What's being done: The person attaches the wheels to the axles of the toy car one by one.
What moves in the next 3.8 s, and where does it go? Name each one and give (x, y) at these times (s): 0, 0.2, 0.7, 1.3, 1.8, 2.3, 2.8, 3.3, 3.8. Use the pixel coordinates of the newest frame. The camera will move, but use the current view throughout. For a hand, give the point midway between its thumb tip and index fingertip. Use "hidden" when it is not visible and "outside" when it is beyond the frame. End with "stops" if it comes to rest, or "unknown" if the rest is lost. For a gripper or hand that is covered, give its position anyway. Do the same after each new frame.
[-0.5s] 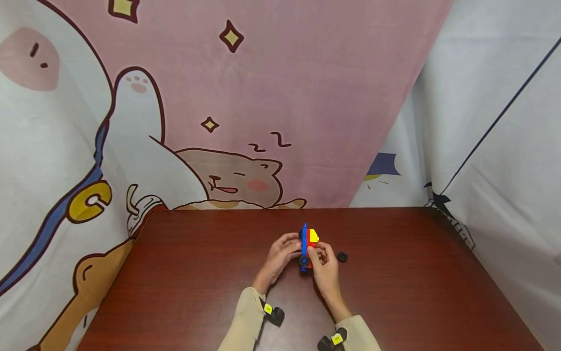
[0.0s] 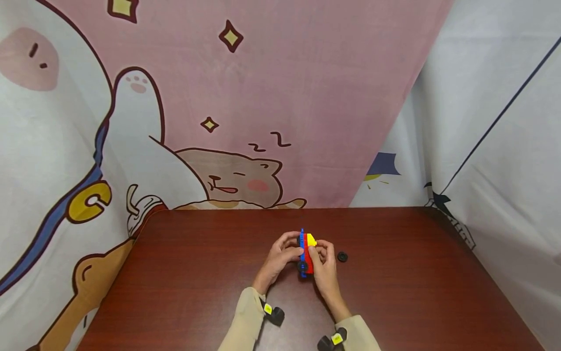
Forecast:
black toy wheel: (343, 257) (343, 257) (343, 257) (343, 257) (342, 257) (341, 253) (330, 248) (312, 242) (302, 242)
right hand: (319, 246) (320, 244) (324, 244) (355, 248) (347, 256) (347, 253) (335, 248) (317, 244) (310, 243)

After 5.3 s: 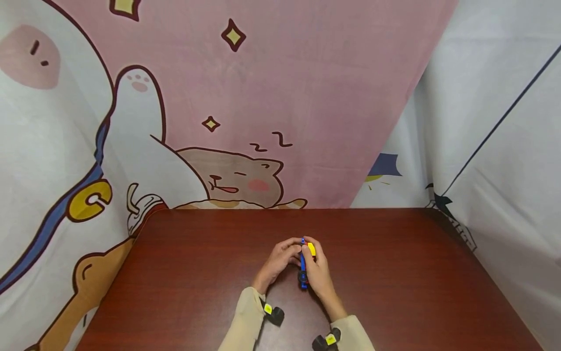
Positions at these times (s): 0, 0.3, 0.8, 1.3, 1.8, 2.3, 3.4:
red, yellow and blue toy car: (305, 262) (306, 262) (303, 256) (299, 252) (308, 249) (306, 242) (306, 241)
left hand: (310, 245) (311, 246) (304, 239) (302, 236) (306, 244) stops

